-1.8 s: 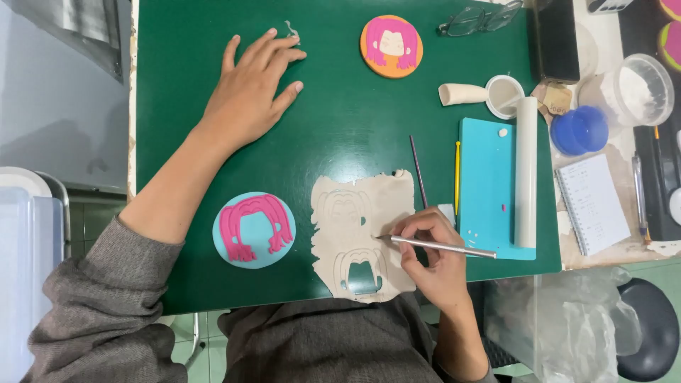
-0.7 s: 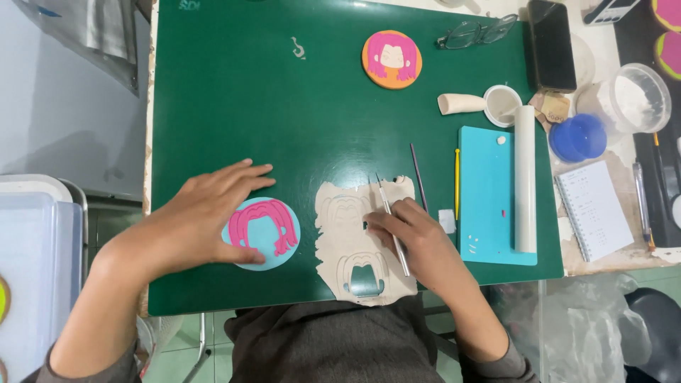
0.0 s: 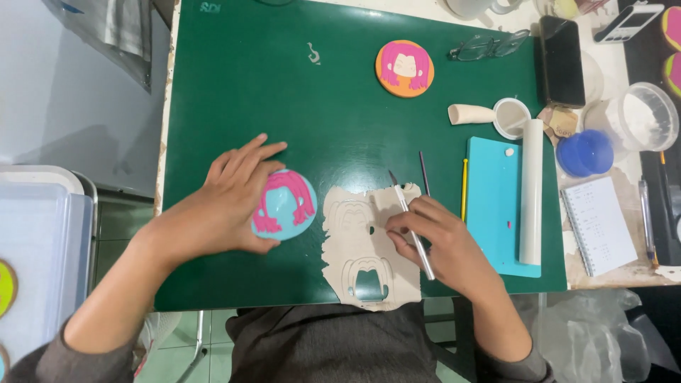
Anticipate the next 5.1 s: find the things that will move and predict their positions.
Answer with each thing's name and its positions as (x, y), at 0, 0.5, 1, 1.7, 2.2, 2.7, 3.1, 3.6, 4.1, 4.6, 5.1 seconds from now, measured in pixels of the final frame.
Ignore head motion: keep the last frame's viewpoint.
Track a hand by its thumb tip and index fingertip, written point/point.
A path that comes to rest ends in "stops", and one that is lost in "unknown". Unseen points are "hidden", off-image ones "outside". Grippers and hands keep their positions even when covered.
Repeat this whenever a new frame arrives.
silver craft knife: (413, 229) (415, 148) (404, 149) (404, 156) (432, 138) (418, 145) (413, 149) (412, 152) (424, 145) (412, 150) (469, 128)
blue round cookie with pink hair: (282, 204) (363, 153) (361, 149) stops
left hand: (277, 251)/(282, 174) (349, 192)/(369, 125) (360, 186)/(381, 118) (358, 164)/(371, 129) (360, 172)/(375, 144) (362, 170)/(369, 147) (360, 170)/(367, 147) (362, 171)/(365, 155) (364, 167)/(366, 156) (365, 168)/(364, 158) (363, 163)/(371, 156)
right hand: (388, 233)/(389, 232) (392, 156)/(389, 151) (387, 148)/(382, 144) (389, 157)/(385, 156) (427, 128)/(424, 109) (405, 141)/(385, 148) (399, 144)/(383, 153) (398, 148)/(380, 157) (412, 139)/(394, 148) (400, 145)/(382, 152) (462, 112)/(447, 98)

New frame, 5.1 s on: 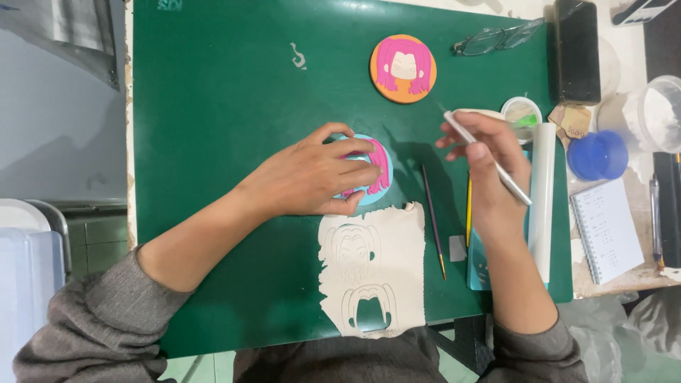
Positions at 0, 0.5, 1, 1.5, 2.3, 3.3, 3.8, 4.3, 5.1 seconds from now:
silver craft knife: (485, 155) (478, 247) (392, 258) (400, 264) (391, 309) (479, 296) (530, 302) (524, 247) (484, 259)
beige fondant scrap: (372, 312) (372, 312) (372, 312) (372, 312) (372, 312) (392, 306) (377, 312) (317, 300) (255, 194)
left hand: (363, 188)/(371, 180) (364, 182)/(375, 169) (354, 160)/(370, 154) (351, 156)/(371, 152) (348, 163)/(372, 162) (398, 355)/(406, 346) (379, 334)/(395, 341) (310, 308)/(331, 297) (293, 226)/(294, 184)
right hand: (478, 141)/(458, 116) (433, 253)/(425, 247) (364, 265)/(369, 254) (365, 268)/(372, 256) (365, 312)/(362, 302) (457, 294)/(452, 291) (499, 297)/(501, 294) (499, 252)/(491, 256) (462, 246)/(445, 232)

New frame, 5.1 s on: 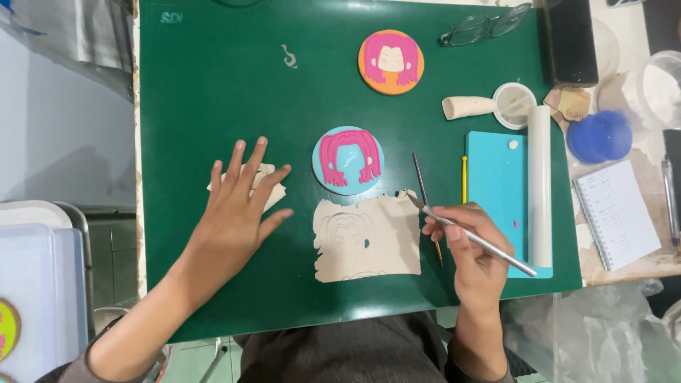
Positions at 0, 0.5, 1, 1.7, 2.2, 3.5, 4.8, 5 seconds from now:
silver craft knife: (475, 237) (478, 236) (464, 246) (392, 234) (387, 258) (372, 236) (372, 245) (371, 245)
beige fondant scrap: (255, 188) (242, 138) (268, 115) hidden hidden hidden hidden hidden
left hand: (288, 213)/(288, 173) (276, 117)/(249, 149) (281, 58)/(277, 96) (280, 105)/(311, 71) (313, 107)/(314, 71) (311, 111)/(311, 72) (307, 106)/(308, 73) (309, 105)/(310, 73)
right hand: (452, 225)/(436, 214) (462, 220)/(442, 211) (451, 226)/(445, 205) (353, 235)/(347, 230) (351, 254)/(349, 253) (351, 246)/(350, 230) (348, 251)/(351, 238) (349, 250)/(350, 237)

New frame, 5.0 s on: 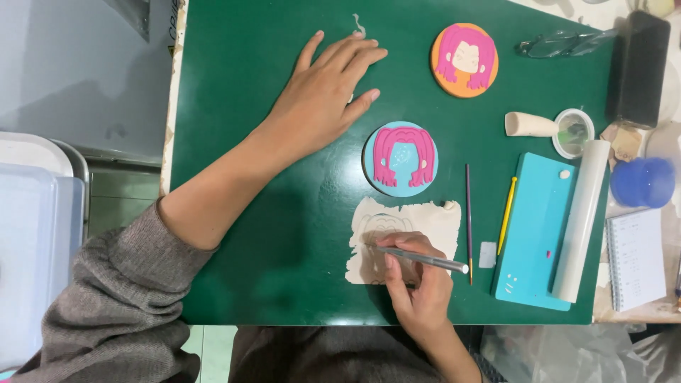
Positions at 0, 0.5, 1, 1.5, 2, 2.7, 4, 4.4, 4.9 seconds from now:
left hand: (374, 92)/(384, 56) (353, 59)/(433, 44) (346, 61)/outside (375, 94)/outside (298, 10)/outside (370, 148)/(355, 163) (387, 139)/(369, 155) (298, 37)/(323, 2) (295, 33)/outside

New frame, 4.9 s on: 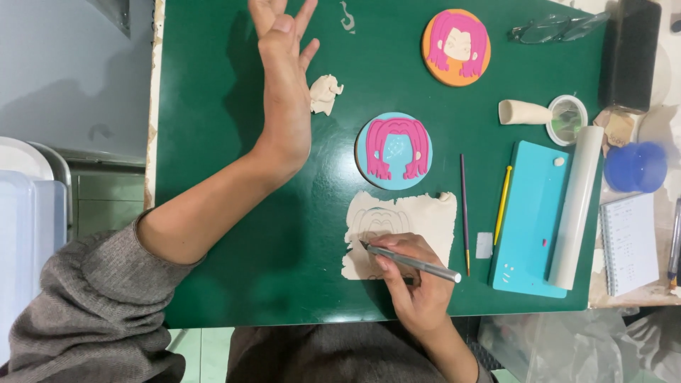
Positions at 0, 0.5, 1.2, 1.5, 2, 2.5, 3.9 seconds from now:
silver craft knife: (411, 262) (408, 263) (405, 267) (409, 267) (414, 267) (451, 288) (403, 316)
left hand: (283, 25)/outside (294, 31)/outside (374, 107)/(335, 132) (375, 108)/(337, 132) (372, 104)/(335, 129) (369, 97)/(337, 123) (376, 106)/(344, 122)
right hand: (383, 261)/(389, 244) (381, 262)/(385, 246) (379, 267)/(384, 250) (383, 267)/(384, 247) (387, 265)/(387, 244) (417, 274)/(425, 269) (375, 274)/(381, 274)

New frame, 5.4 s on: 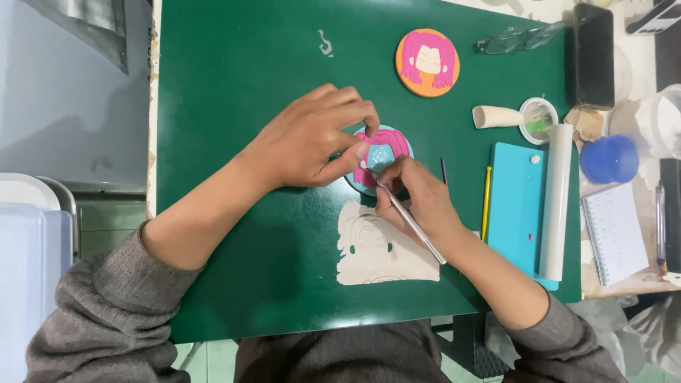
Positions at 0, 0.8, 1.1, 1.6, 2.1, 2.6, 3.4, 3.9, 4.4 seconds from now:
silver craft knife: (406, 217) (406, 216) (405, 217) (405, 217) (427, 214) (438, 208) (447, 209) (450, 205) (476, 164)
left hand: (369, 147)/(350, 158) (367, 143)/(365, 141) (371, 147)/(365, 145) (373, 148)/(362, 147) (371, 151)/(352, 156) (371, 154)/(354, 156) (370, 149)/(356, 153) (369, 156)/(349, 159) (368, 154)/(344, 159)
right hand: (382, 188)/(386, 186) (383, 189)/(386, 188) (378, 188)/(384, 187) (377, 188)/(385, 187) (402, 188)/(403, 185) (411, 184)/(412, 177) (414, 179)/(417, 173) (419, 173)/(422, 167) (439, 141)/(443, 123)

